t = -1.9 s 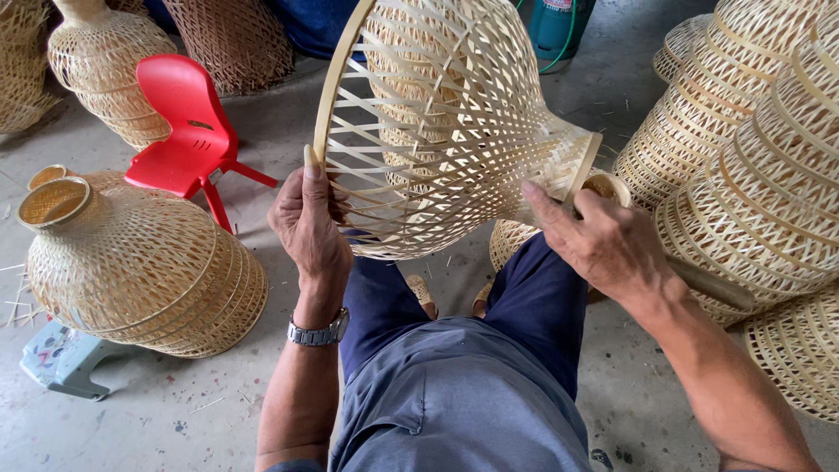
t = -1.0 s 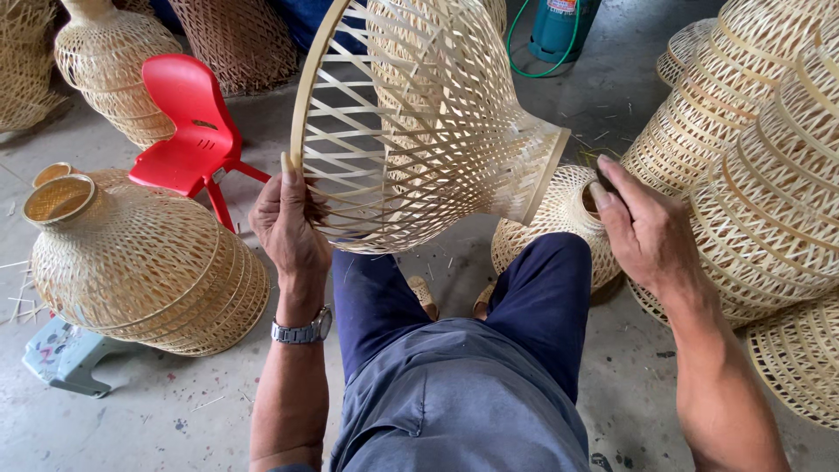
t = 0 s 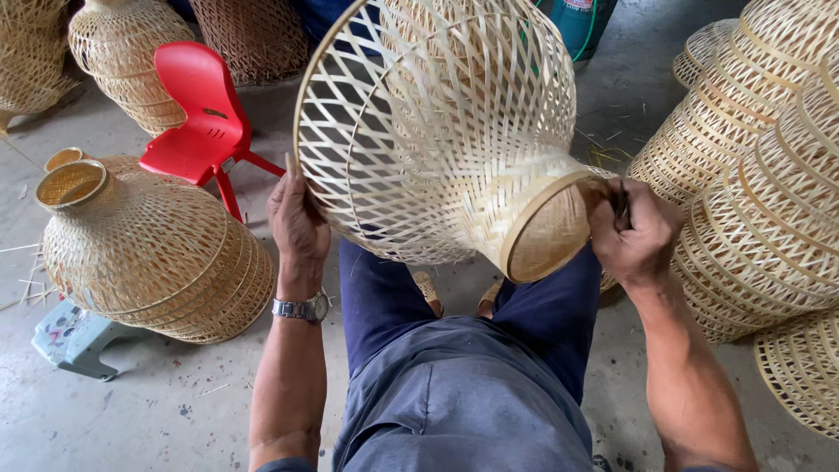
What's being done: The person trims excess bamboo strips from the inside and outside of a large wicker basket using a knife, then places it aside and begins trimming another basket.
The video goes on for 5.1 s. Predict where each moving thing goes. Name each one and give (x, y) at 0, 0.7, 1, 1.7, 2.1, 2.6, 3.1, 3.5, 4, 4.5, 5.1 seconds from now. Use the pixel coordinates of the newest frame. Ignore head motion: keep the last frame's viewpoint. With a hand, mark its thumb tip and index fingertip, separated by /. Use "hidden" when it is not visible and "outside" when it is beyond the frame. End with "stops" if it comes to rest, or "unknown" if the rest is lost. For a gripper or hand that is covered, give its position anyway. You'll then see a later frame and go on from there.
open-weave bamboo basket: (439, 138) (503, 112) (488, 122) (509, 123) (500, 124) (522, 149) (517, 154) (519, 177) (529, 198) (528, 219) (528, 219)
wooden-handled knife: (620, 210) (605, 254) (541, 268) (554, 264) (510, 278) (492, 274) (504, 285) (711, 247) (698, 269) (693, 270) (692, 276)
left hand: (295, 171)/(309, 166) (476, 213)/(509, 202) (426, 204)/(449, 185) (360, 192)/(404, 169) (349, 198)/(391, 177) (342, 199)/(403, 181) (339, 202)/(396, 187) (332, 202)/(394, 191) (342, 205)/(406, 200) (384, 241)/(406, 234) (421, 249)/(429, 231)
right hand: (595, 192)/(602, 190) (513, 242)/(554, 207) (508, 256)/(531, 227) (563, 256)/(563, 212) (475, 271)/(489, 215) (466, 279)/(470, 227) (467, 291)/(478, 237) (669, 235)/(707, 208) (648, 246)/(668, 250) (641, 246)/(665, 249) (639, 253)/(664, 254)

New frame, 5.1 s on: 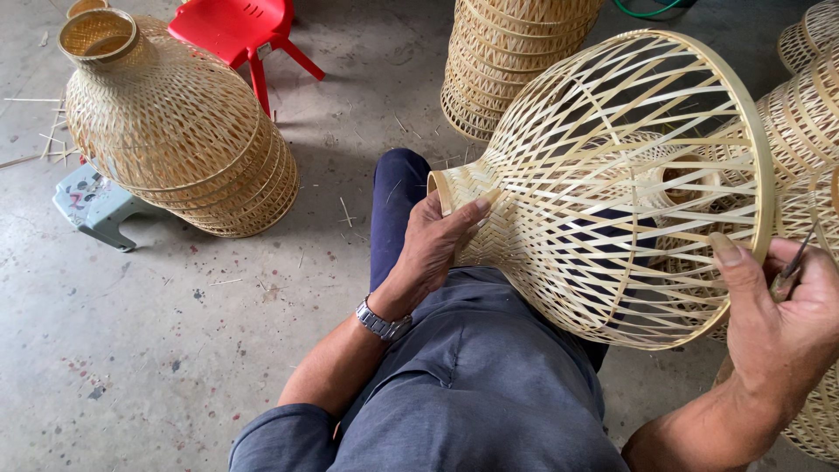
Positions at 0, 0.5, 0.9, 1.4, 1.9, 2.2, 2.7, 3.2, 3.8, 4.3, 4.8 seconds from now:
open-weave bamboo basket: (607, 193) (604, 194) (605, 195) (606, 193) (613, 188) (614, 186) (613, 185) (611, 189) (632, 156) (618, 124) (612, 123)
wooden-handled knife: (779, 291) (778, 289) (780, 290) (782, 292) (793, 302) (795, 302) (793, 301) (793, 300) (773, 367) (582, 318) (563, 305)
left hand: (480, 202)/(489, 185) (482, 209)/(483, 189) (484, 212)/(483, 189) (483, 216)/(486, 188) (482, 224)/(487, 194) (480, 229)/(484, 192) (475, 234)/(482, 195) (468, 218)/(486, 202) (444, 193)/(471, 194) (438, 202)/(459, 209) (443, 210)/(469, 195)
right hand: (724, 254)/(749, 261) (722, 252)/(746, 258) (723, 255)/(749, 263) (724, 254)/(750, 265) (733, 259)/(765, 268) (734, 259)/(766, 268) (731, 258)/(764, 267) (730, 259)/(762, 267) (796, 339)/(779, 312) (496, 287)/(512, 222) (486, 281)/(495, 217)

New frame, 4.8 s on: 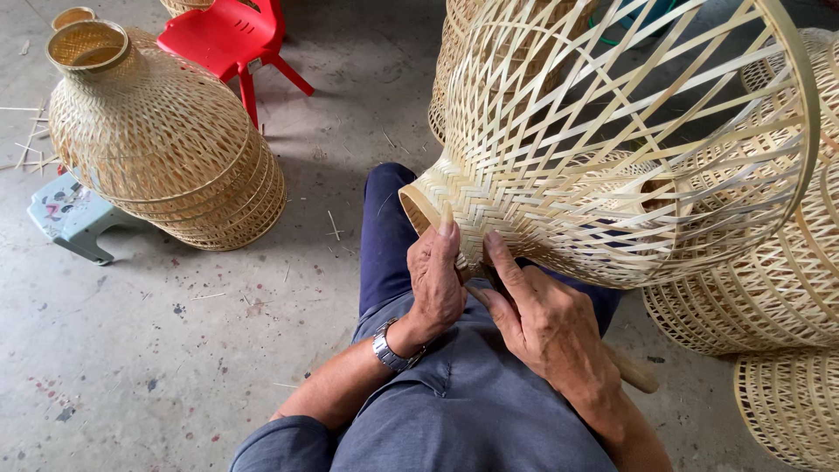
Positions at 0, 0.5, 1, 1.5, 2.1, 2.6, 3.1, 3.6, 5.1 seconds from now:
open-weave bamboo basket: (610, 144) (609, 146) (613, 149) (617, 148) (630, 161) (632, 179) (633, 182) (632, 189) (650, 197)
wooden-handled knife: (564, 321) (559, 322) (555, 325) (557, 325) (571, 336) (773, 364) (771, 366) (770, 361) (728, 401)
left hand: (444, 225)/(468, 210) (444, 221)/(472, 213) (441, 218)/(463, 231) (448, 225)/(475, 220) (462, 238)/(476, 219) (476, 237)/(479, 218) (479, 237)/(479, 213) (463, 225)/(475, 206) (484, 254)/(501, 232)
right hand: (486, 296)/(497, 233) (481, 298)/(499, 232) (477, 301)/(500, 236) (478, 303)/(504, 238) (537, 302)/(574, 263) (747, 309)/(780, 301) (743, 338)/(755, 324) (741, 329)/(756, 316) (793, 307)/(786, 293)

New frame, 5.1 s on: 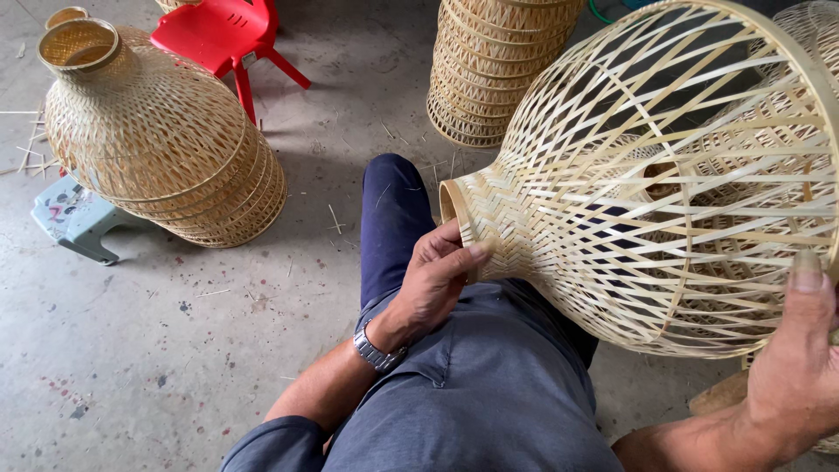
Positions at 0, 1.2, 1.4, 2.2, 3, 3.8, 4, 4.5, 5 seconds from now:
open-weave bamboo basket: (649, 184) (653, 201) (655, 204) (657, 201) (634, 174) (633, 183) (632, 184) (628, 186) (626, 189)
wooden-handled knife: (734, 391) (727, 404) (736, 415) (746, 427) (648, 343) (544, 271) (542, 269) (546, 289) (521, 302)
left hand: (481, 247)/(498, 224) (453, 236)/(478, 212) (456, 245)/(482, 211) (474, 250)/(475, 204) (488, 260)/(482, 209) (495, 269)/(489, 219) stops
right hand: (801, 293)/(794, 279) (803, 295)/(794, 283) (807, 305)/(802, 286) (823, 337)/(832, 304) (639, 336)/(630, 278) (514, 267)/(531, 209) (511, 267)/(532, 210) (506, 290)/(523, 233) (491, 299)/(497, 239)

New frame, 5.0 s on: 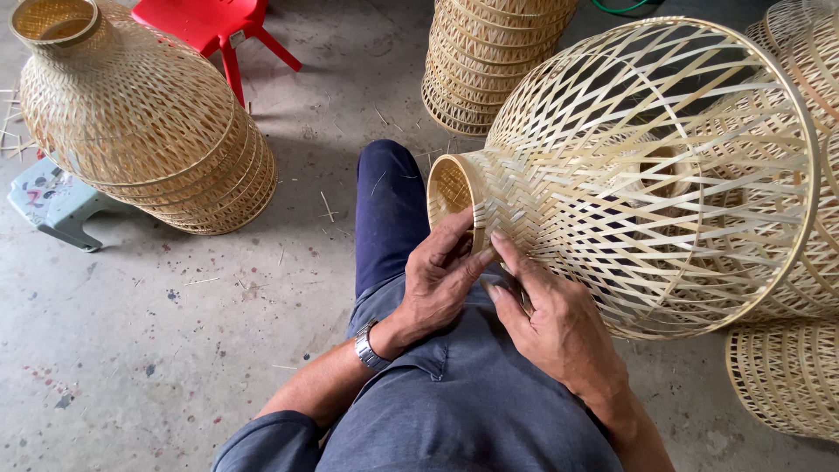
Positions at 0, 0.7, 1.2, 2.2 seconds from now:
open-weave bamboo basket: (629, 181) (639, 184) (624, 185) (632, 164)
wooden-handled knife: (522, 295) (515, 300) (551, 288) (541, 311)
left hand: (489, 259)/(483, 209) (487, 255)/(480, 207) (478, 247)/(469, 199) (459, 236)/(458, 211)
right hand: (490, 292)/(498, 231) (492, 301)/(492, 235) (535, 291)/(540, 234) (508, 305)/(536, 243)

